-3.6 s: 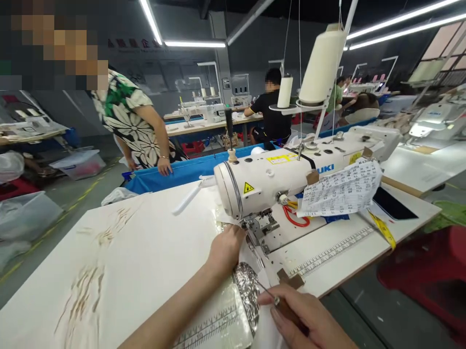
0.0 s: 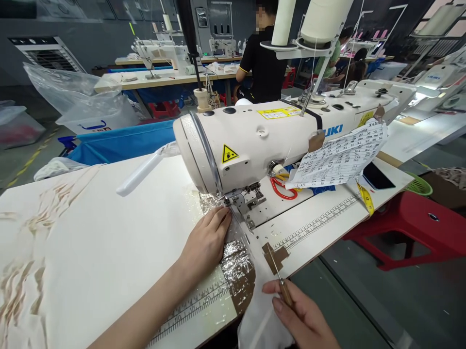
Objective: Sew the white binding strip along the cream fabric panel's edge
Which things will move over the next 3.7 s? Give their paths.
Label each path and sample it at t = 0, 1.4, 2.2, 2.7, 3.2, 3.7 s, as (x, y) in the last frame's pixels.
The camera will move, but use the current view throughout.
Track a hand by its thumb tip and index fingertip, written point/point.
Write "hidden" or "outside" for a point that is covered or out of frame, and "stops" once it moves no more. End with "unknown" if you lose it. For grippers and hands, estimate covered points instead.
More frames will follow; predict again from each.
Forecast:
white fabric panel: (261, 296) (243, 264) (229, 259) (235, 262) (231, 241) (230, 242)
wooden-handled awl: hidden (259, 246) (243, 246) (247, 253) hidden hidden
left hand: (219, 228)/(233, 214) (221, 226)/(234, 218) (223, 222)/(230, 210) (226, 210)/(225, 214) stops

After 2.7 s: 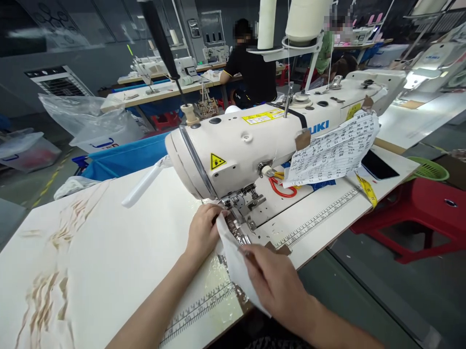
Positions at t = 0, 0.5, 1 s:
white fabric panel: (237, 262) (233, 242) (232, 243)
right hand: (246, 261)/(236, 251) (249, 233)/(242, 225) (247, 232)/(240, 224)

